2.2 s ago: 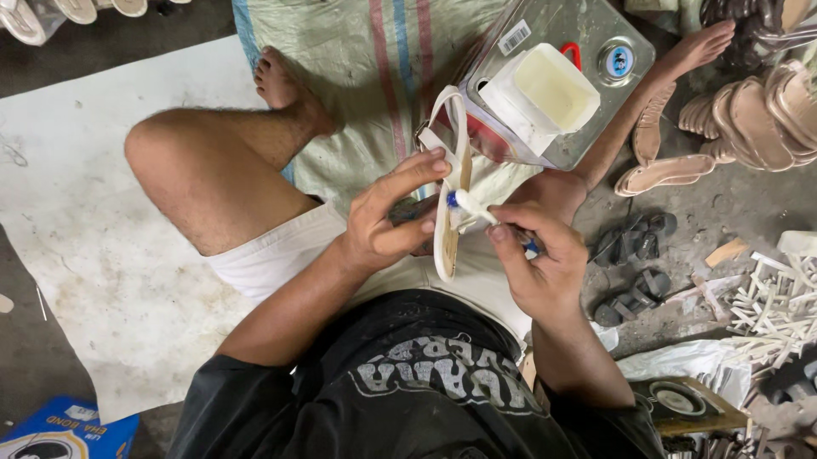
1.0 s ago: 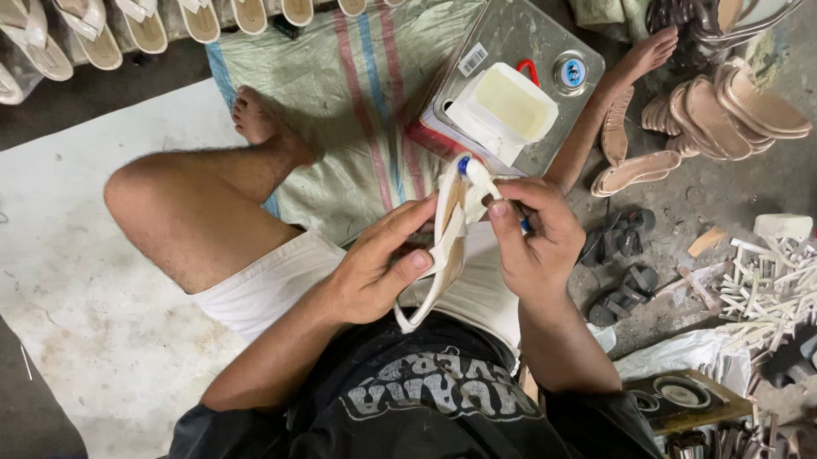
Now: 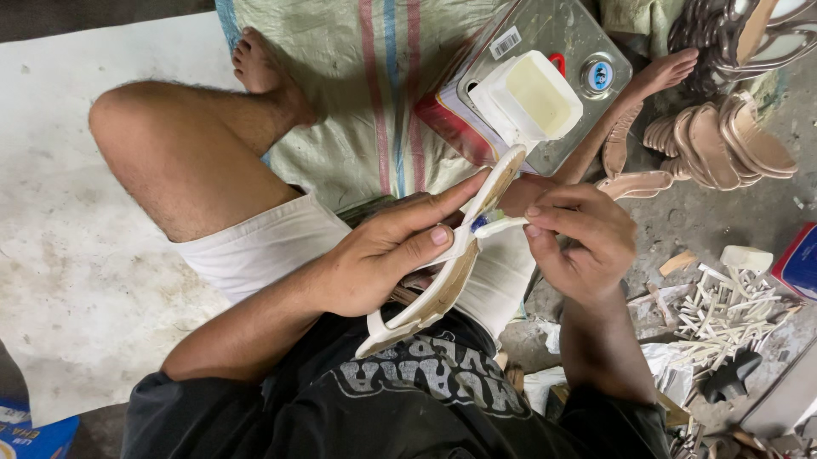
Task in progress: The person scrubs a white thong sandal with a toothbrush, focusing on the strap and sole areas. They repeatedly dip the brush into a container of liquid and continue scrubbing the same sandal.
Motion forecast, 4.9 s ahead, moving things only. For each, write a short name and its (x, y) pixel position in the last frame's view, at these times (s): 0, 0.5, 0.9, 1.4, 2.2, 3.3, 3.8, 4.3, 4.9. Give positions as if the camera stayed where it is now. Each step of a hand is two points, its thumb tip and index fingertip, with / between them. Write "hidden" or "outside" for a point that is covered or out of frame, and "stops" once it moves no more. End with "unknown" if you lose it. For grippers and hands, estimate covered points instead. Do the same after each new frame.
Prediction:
blue and white toothbrush: (517, 222) (504, 237) (563, 107) (557, 169) (494, 228) (466, 267) (475, 250) (595, 228) (527, 250)
white thong sandal with tan sole: (457, 252) (454, 248) (426, 218) (423, 203) (456, 214) (435, 188) (421, 161) (411, 225) (414, 241)
left hand: (447, 235)/(476, 175) (443, 230)/(468, 168) (402, 173)/(429, 174) (406, 180)/(423, 189) (437, 202)/(456, 204) (412, 169)/(433, 175) (403, 175)/(415, 174) (397, 184)/(454, 190) (398, 210)/(452, 232)
right hand: (529, 218)/(537, 212) (514, 230)/(521, 225) (575, 117)/(574, 106) (569, 176)/(566, 165) (499, 230)/(504, 220) (473, 266)/(476, 262) (476, 256)/(480, 243) (569, 260)/(550, 246) (486, 246)/(483, 239)

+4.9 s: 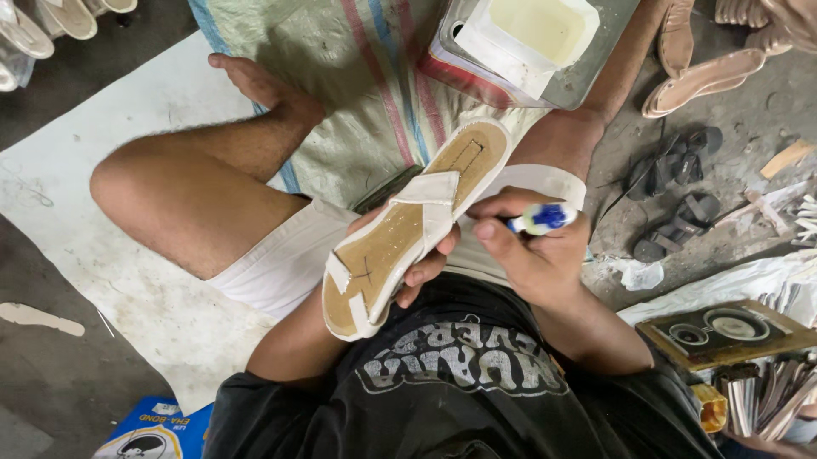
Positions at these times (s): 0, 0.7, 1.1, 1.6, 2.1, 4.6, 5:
blue and white toothbrush: (536, 221) (560, 186) (597, 180) (554, 113) (652, 112) (557, 167) (547, 110)
white thong sandal with tan sole: (411, 229) (427, 231) (395, 204) (440, 176) (498, 164) hidden hidden
left hand: (389, 199)/(449, 214) (402, 201)/(444, 182) (369, 166)/(432, 153) (428, 226)/(373, 128) (474, 299)/(485, 236) unknown
right hand: (485, 225)/(483, 216) (520, 200)/(497, 209) (542, 193)/(529, 199) (526, 176)/(482, 149) (596, 153)/(579, 127) (516, 167)/(513, 177) (468, 146)/(493, 143)

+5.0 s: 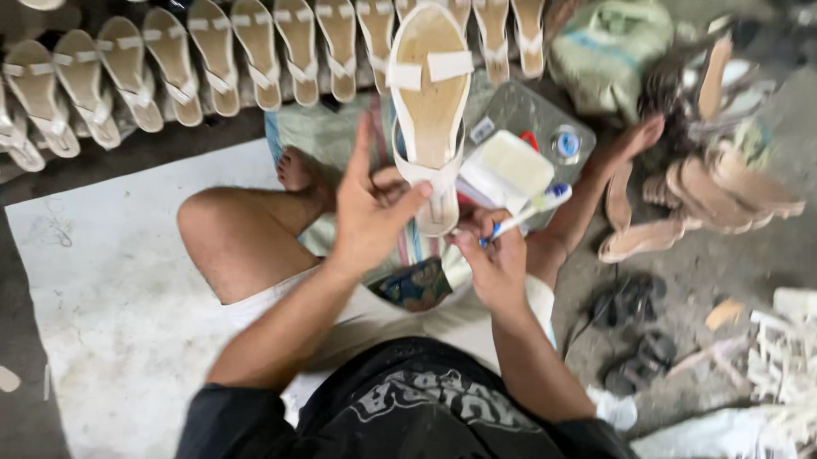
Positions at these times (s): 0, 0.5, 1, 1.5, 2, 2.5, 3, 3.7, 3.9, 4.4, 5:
blue and white toothbrush: (521, 218) (507, 232) (533, 169) (535, 209) (465, 255) (468, 250) (473, 255) (473, 258) (474, 266) (475, 272) (482, 275)
white thong sandal with tan sole: (430, 117) (421, 222) (415, 253) (399, 215) (413, 217) (430, 231) (437, 248) (444, 267) (442, 267) (441, 272) (436, 262)
left hand: (426, 182)/(355, 103) (385, 209)/(395, 149) (400, 236)/(390, 203) (417, 247)/(378, 194) (435, 260)/(422, 248) (439, 270)/(417, 248) (447, 291)/(424, 235) (436, 312)/(430, 227) (431, 306)/(428, 225) (427, 299)/(428, 220) (419, 278)/(416, 208)
right hand: (467, 236)/(484, 237) (473, 277)/(485, 266) (543, 180)/(542, 171) (542, 218)/(538, 205) (472, 263)/(470, 250) (477, 257)/(477, 245) (476, 260)/(478, 250) (483, 256)/(481, 248) (482, 262)/(481, 254) (481, 266)/(483, 257) (492, 271)/(492, 262)

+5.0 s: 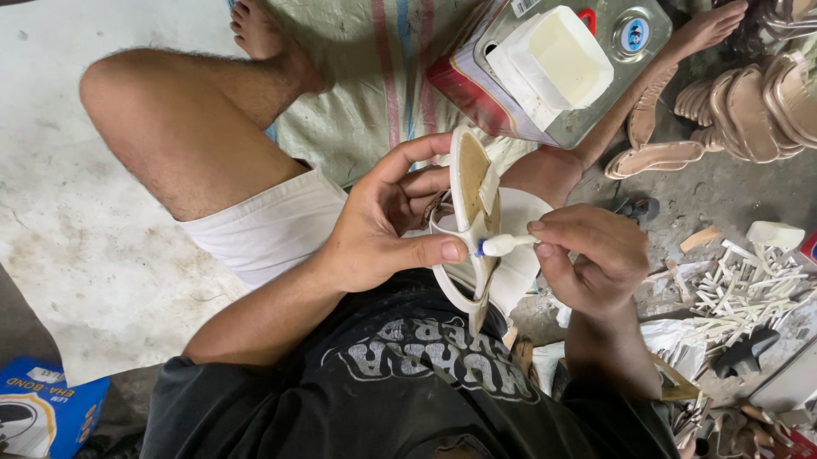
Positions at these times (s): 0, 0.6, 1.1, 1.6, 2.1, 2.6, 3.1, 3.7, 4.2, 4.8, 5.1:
blue and white toothbrush: (523, 240) (519, 255) (531, 191) (558, 220) (549, 149) (602, 120) (523, 185) (518, 207) (510, 223) (514, 243) (519, 224)
white thong sandal with tan sole: (475, 227) (467, 227) (479, 227) (444, 142) (443, 101) (431, 149) (477, 178) (479, 169) (462, 157) stops
left hand: (453, 250)/(454, 140) (439, 238)/(442, 131) (454, 288)/(449, 178) (399, 170)/(397, 58) (440, 163)/(449, 131) (417, 168)/(445, 162) (450, 220)/(468, 201) (457, 218)/(477, 203) (447, 205)/(465, 198) (451, 204)/(466, 190) (457, 211)/(471, 194)
right hand: (537, 236)/(541, 226) (532, 243)/(537, 237) (546, 209)/(550, 195) (513, 247)/(505, 225) (550, 173)/(549, 168) (611, 136)/(609, 121) (530, 195)/(534, 178) (522, 210)/(529, 200) (516, 224)/(524, 216) (526, 240)/(531, 230) (528, 230)/(533, 218)

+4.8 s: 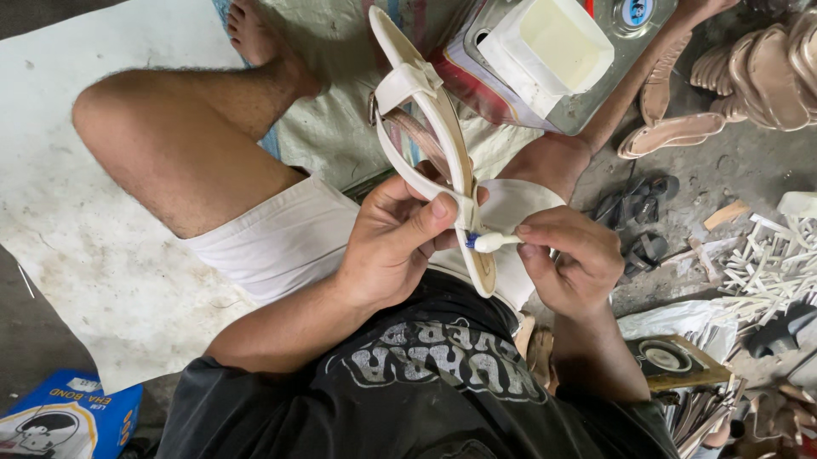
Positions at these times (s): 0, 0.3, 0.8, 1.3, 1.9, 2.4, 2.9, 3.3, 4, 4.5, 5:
blue and white toothbrush: (511, 240) (515, 219) (507, 230) (512, 245) (593, 202) (588, 95) (582, 147) (476, 219) (488, 236) (504, 223) (584, 76)
white thong sandal with tan sole: (443, 150) (446, 156) (425, 142) (423, 138) (478, 148) (458, 173) (424, 166) (444, 181) (453, 196) (471, 205) (422, 216)
left hand: (440, 207)/(455, 190) (445, 213)/(460, 194) (441, 205)/(447, 187) (424, 187)/(436, 181) (463, 211)/(454, 179) (464, 206)/(434, 154) (438, 189)/(404, 155) (445, 208)/(428, 215) (459, 208)/(430, 185) (471, 242)/(453, 176) (417, 189)/(426, 135)
right hand: (523, 235)/(527, 225) (525, 224)/(529, 213) (518, 234)/(521, 223) (516, 245)/(524, 236) (533, 187)/(553, 186) (592, 103)/(592, 88) (593, 156)/(590, 140) (481, 233)/(479, 217) (493, 240)/(499, 227) (505, 226)/(513, 215) (591, 88)/(591, 73)

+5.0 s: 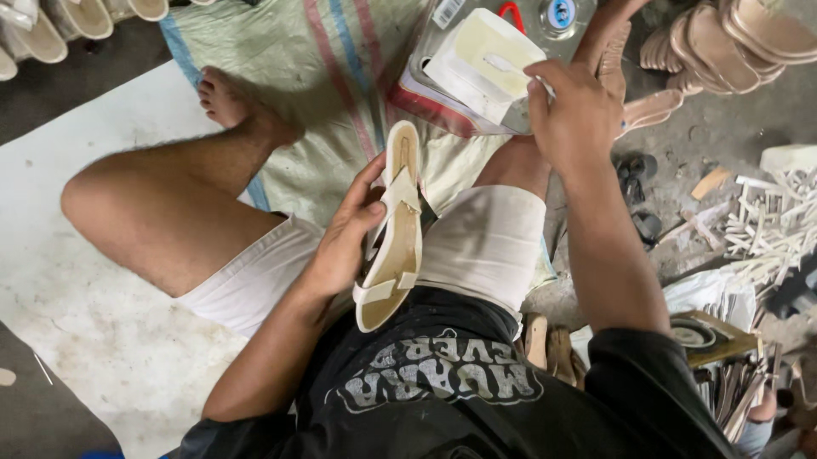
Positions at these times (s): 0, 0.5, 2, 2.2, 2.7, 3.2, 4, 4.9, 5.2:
blue and white toothbrush: (526, 75) (544, 136) (469, 225) (477, 204) (545, 63) (547, 135) (474, 208) (455, 254) (453, 257)
white thong sandal with tan sole: (396, 229) (407, 226) (420, 255) (423, 254) (410, 231) (406, 221) (422, 216) (407, 196) (400, 192)
left hand: (385, 205)/(388, 154) (393, 209)/(404, 163) (411, 235)/(433, 181) (408, 235)/(430, 182) (394, 189)/(417, 186) (389, 188)/(406, 194) (407, 206)/(423, 204) (392, 189)/(406, 187) (378, 185)/(397, 184)
right hand: (535, 85)/(532, 71) (552, 145)/(548, 132) (473, 222)/(476, 213) (482, 215)/(484, 205) (558, 76)/(555, 66) (556, 141)/(553, 133) (478, 214)/(479, 202) (457, 252)/(460, 244) (452, 256)/(457, 246)

